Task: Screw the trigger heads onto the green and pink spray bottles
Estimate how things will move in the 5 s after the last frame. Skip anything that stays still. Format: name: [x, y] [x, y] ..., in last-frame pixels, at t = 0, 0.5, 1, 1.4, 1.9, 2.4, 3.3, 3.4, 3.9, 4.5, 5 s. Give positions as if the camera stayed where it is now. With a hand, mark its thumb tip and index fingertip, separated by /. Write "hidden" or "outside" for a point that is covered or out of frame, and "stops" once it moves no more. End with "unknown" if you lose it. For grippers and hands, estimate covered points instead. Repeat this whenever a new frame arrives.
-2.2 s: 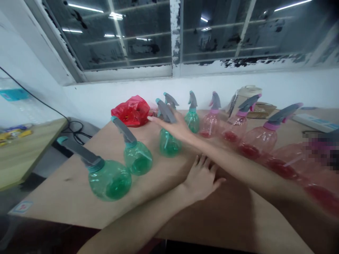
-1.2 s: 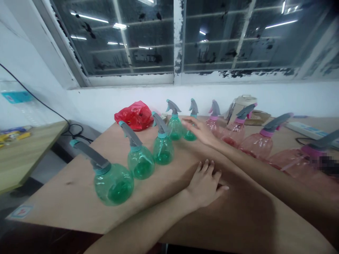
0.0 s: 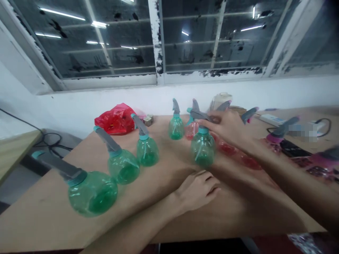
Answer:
green spray bottle: [203, 142] [225, 156] [224, 156] [220, 155] [220, 154] [224, 155] [227, 158] [227, 158] [217, 152] [207, 149] [207, 148]
left hand: [219, 189]/[218, 185] [214, 182]/[213, 184] stops
right hand: [198, 121]/[207, 128] [227, 145]/[223, 127] [220, 144]/[217, 129] [213, 140]/[212, 139] [212, 140]/[208, 130] [212, 141]/[209, 138] [215, 142]/[208, 139] [215, 142]/[208, 137] [206, 139]/[199, 129] [195, 129]/[194, 138] [196, 131]/[191, 128]

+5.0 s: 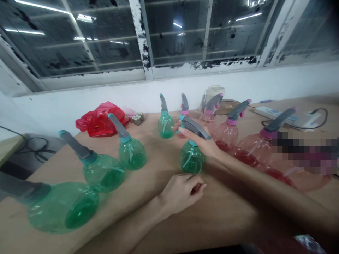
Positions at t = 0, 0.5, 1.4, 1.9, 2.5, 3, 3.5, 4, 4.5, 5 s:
right hand: [181, 131]/[177, 127] [183, 136]/[176, 130] [184, 133]/[183, 136] [183, 138]/[179, 130] [183, 137]/[180, 135] [185, 137]/[184, 137] [185, 139]/[180, 129] [184, 139]/[182, 136] [184, 139]/[181, 135] [183, 144]/[188, 127]

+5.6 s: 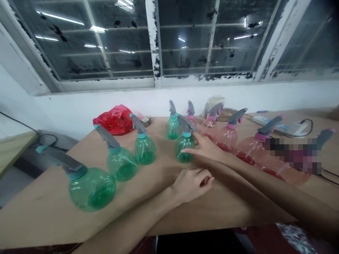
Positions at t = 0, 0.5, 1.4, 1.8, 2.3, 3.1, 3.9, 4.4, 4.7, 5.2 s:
green spray bottle: [185, 143] [160, 135] stops
green spray bottle: [173, 123] [173, 123] [173, 125] [173, 120] [201, 144] [216, 152] [213, 154] stops
left hand: [210, 179]/[209, 182] [211, 183]/[209, 185] [209, 183]/[207, 184] [210, 182]/[208, 184] [211, 180]/[209, 184] [208, 176]/[208, 182] [209, 177]/[209, 181] [186, 154]/[184, 152] [189, 161]/[185, 152] [189, 161]/[185, 152]
right hand: [184, 151]/[186, 137] [154, 140]/[162, 127] [168, 117]/[175, 116] [169, 109]/[175, 110] [199, 135]/[203, 133] [212, 146]/[212, 120] [203, 140]/[198, 134] [203, 139]/[198, 134] [203, 136]/[199, 130] [203, 134]/[204, 137]

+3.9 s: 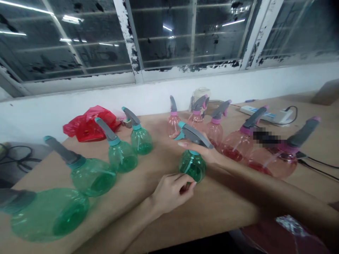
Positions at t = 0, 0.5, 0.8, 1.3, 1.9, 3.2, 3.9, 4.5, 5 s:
green spray bottle: [193, 159] [190, 158] [190, 153] [191, 153] [181, 154] [183, 155] [183, 156] [185, 155] [186, 154]
left hand: [192, 184]/[192, 188] [169, 158]/[168, 155] [174, 164]/[170, 154] stops
right hand: [180, 145]/[176, 137] [181, 144]/[176, 138] [182, 140]/[178, 132] [182, 136]/[184, 139] [174, 140]/[171, 134] [176, 141]/[174, 134] stops

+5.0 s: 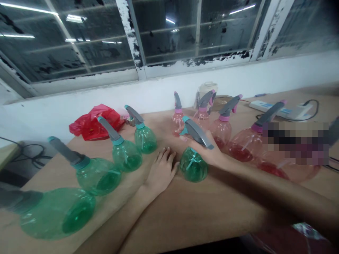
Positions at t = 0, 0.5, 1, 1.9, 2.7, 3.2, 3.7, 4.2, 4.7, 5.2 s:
green spray bottle: [194, 157] [194, 158] [196, 158] [196, 158] [196, 158] [195, 157] [193, 150] [169, 133] [168, 128] [164, 127]
left hand: [177, 162]/[175, 153] [177, 163]/[175, 153] [177, 163]/[175, 154] [177, 163]/[175, 154] [178, 164]/[176, 154] [178, 164]/[176, 155] [180, 167]/[177, 157] [186, 173]/[182, 170] stops
right hand: [181, 139]/[180, 132] [182, 140]/[179, 132] [186, 139]/[188, 140] [183, 140]/[181, 132] [186, 138]/[186, 137] [181, 151]/[184, 138] [194, 158]/[194, 143] [166, 139]/[171, 129] [164, 133]/[168, 124] [159, 133]/[162, 118]

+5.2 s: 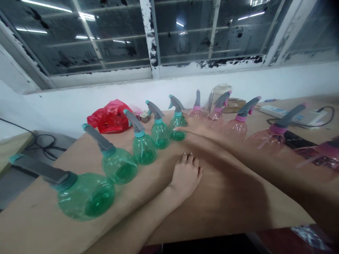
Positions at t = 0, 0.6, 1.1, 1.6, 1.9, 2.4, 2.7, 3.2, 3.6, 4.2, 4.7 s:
pink spray bottle: [197, 114] [197, 114] [197, 114] [197, 114] [197, 114] [197, 114] [197, 114] [197, 114] [197, 114] [204, 125] [232, 156]
pink spray bottle: [236, 127] [236, 127] [236, 127] [236, 127] [239, 122] [242, 120] stops
pink spray bottle: [268, 140] [268, 140] [268, 140] [268, 140] [268, 134] [263, 132] [264, 131] [271, 129] stops
pink spray bottle: [317, 161] [317, 161] [317, 161] [309, 154] [304, 150] [300, 143] [302, 142] [318, 144] stops
left hand: [201, 168]/[197, 163] [200, 168]/[197, 162] [200, 167]/[198, 160] [225, 141]/[209, 127] [227, 134]/[216, 125] [241, 140]/[225, 128] [256, 150]/[237, 136] [247, 153]/[235, 141] [223, 175]/[217, 159] [216, 170]/[213, 160] [231, 179]/[209, 149]
right hand: [175, 129]/[177, 115] [198, 112]/[203, 109] [221, 142]/[218, 142] unknown

